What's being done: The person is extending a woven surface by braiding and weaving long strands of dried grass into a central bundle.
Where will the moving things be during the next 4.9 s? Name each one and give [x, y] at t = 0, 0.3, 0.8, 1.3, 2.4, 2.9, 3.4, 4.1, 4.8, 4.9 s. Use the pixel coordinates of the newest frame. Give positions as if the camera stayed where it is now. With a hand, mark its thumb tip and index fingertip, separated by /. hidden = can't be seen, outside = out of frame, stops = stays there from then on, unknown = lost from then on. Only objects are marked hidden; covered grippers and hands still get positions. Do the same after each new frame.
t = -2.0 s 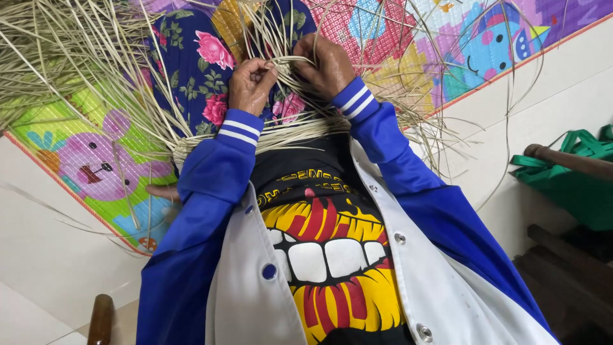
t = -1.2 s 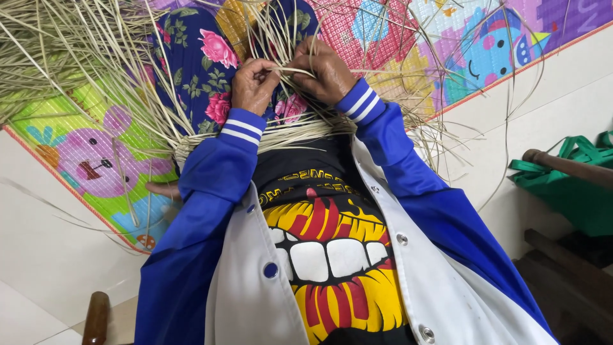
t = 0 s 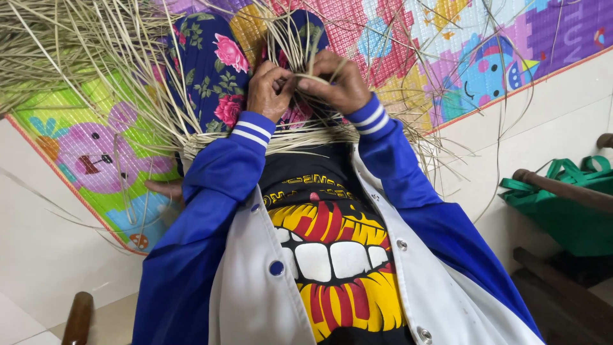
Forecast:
right hand: [303, 83]/[307, 81] [306, 81]/[308, 78] [310, 76]/[297, 63] [306, 77]/[306, 58] [306, 77]/[307, 68] [314, 64]/[314, 59] [298, 61]/[295, 49] [305, 90]/[309, 82] [307, 85]/[310, 74] [307, 83]/[311, 74]

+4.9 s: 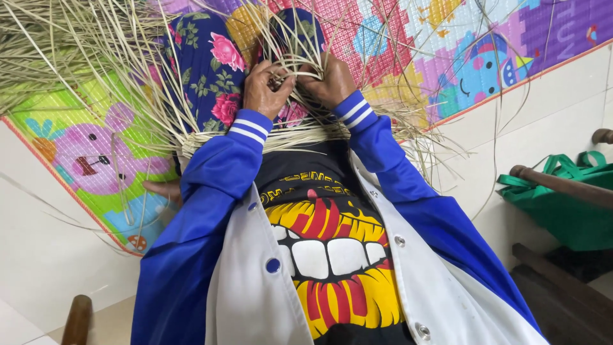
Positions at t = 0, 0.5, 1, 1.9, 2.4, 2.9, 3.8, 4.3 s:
braided dried grass bundle: [293, 74] [288, 78] [290, 76] [291, 77] [288, 80] [286, 76] [286, 86] [286, 86]
left hand: [293, 80]/[284, 81] [270, 64]/[281, 60] [294, 80]/[286, 82] [291, 75]/[285, 79] [289, 81]/[286, 85] [288, 75]/[286, 80] [282, 68]/[285, 80] [286, 83]/[285, 79]
right hand: [302, 80]/[306, 72] [302, 76]/[304, 73] [303, 78]/[305, 73] [345, 68]/[344, 69] [541, 49]/[546, 65] unknown

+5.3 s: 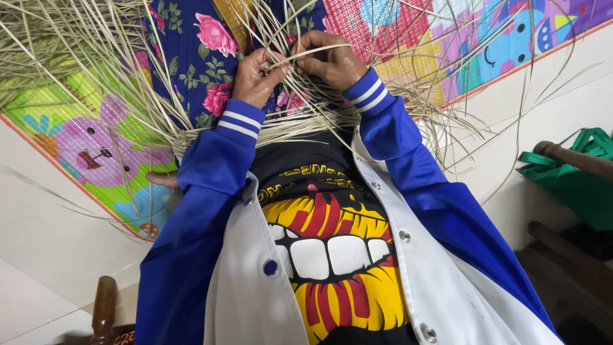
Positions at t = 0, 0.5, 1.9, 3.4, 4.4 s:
left hand: [288, 70]/[284, 63] [285, 63]/[286, 65] [274, 81]/[278, 51] [279, 74]/[267, 64] [282, 73]/[281, 69]
right hand: [297, 63]/[297, 58] [293, 58]/[294, 54] [305, 71]/[302, 66] [295, 61]/[294, 63] [286, 69]/[284, 63]

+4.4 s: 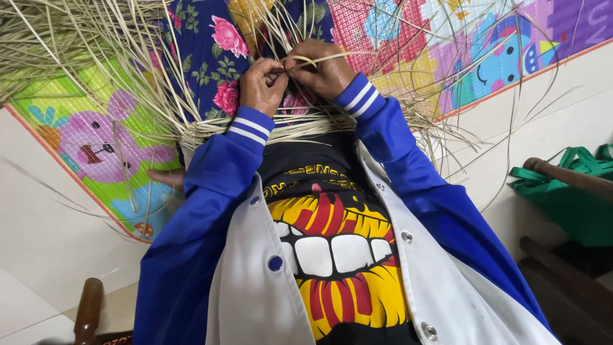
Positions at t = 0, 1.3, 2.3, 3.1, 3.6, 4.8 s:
right hand: [291, 73]/[289, 67] [297, 78]/[303, 76] [300, 76]/[303, 73] [304, 66]/[309, 60] [287, 65]/[291, 51] [299, 74]/[315, 75]

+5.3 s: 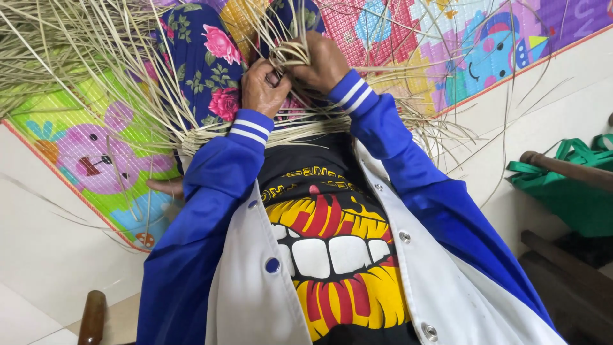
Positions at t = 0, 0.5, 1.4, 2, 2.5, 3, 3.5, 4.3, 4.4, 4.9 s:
braided dried grass bundle: [285, 70] [290, 71] [289, 72] [291, 70] [291, 68] [293, 85] [294, 84] stops
left hand: [285, 77]/[284, 72] [289, 74]/[286, 70] [289, 77]/[288, 71] [294, 75]/[292, 73] [293, 70]/[288, 73] [289, 81]/[288, 75] [289, 82]/[288, 74] [290, 86]/[284, 75] [286, 84]/[279, 79] [288, 59]/[296, 45]
right hand: [290, 66]/[293, 48] [302, 84]/[304, 74] [296, 75]/[301, 65] [543, 61]/[531, 36] [310, 57]/[323, 38] [300, 98]/[304, 82] [302, 85]/[309, 77] [301, 85]/[306, 74] [302, 84]/[306, 76] [301, 85]/[304, 80]

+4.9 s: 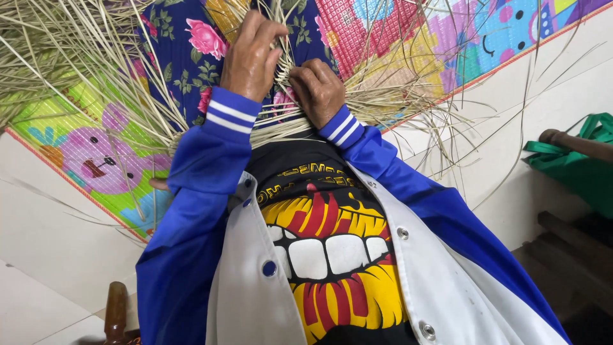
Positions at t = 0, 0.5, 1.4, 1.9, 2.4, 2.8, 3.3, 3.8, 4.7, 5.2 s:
left hand: [275, 49]/[281, 34] [280, 86]/[269, 85] [286, 68]/[279, 62] [283, 64]/[279, 59] [282, 68]/[277, 61] [284, 70]/[277, 62] [283, 71]/[276, 61] [281, 73]/[280, 65] [282, 67]/[277, 62] [283, 69]/[277, 55]
right hand: [291, 77]/[293, 71] [293, 75]/[294, 69] [291, 77]/[294, 70] [298, 62]/[295, 57] [285, 59]/[288, 57] [284, 57]/[288, 58] [289, 66]/[284, 60] [282, 65]/[286, 60] [303, 84]/[307, 85] [473, 79]/[519, 62]

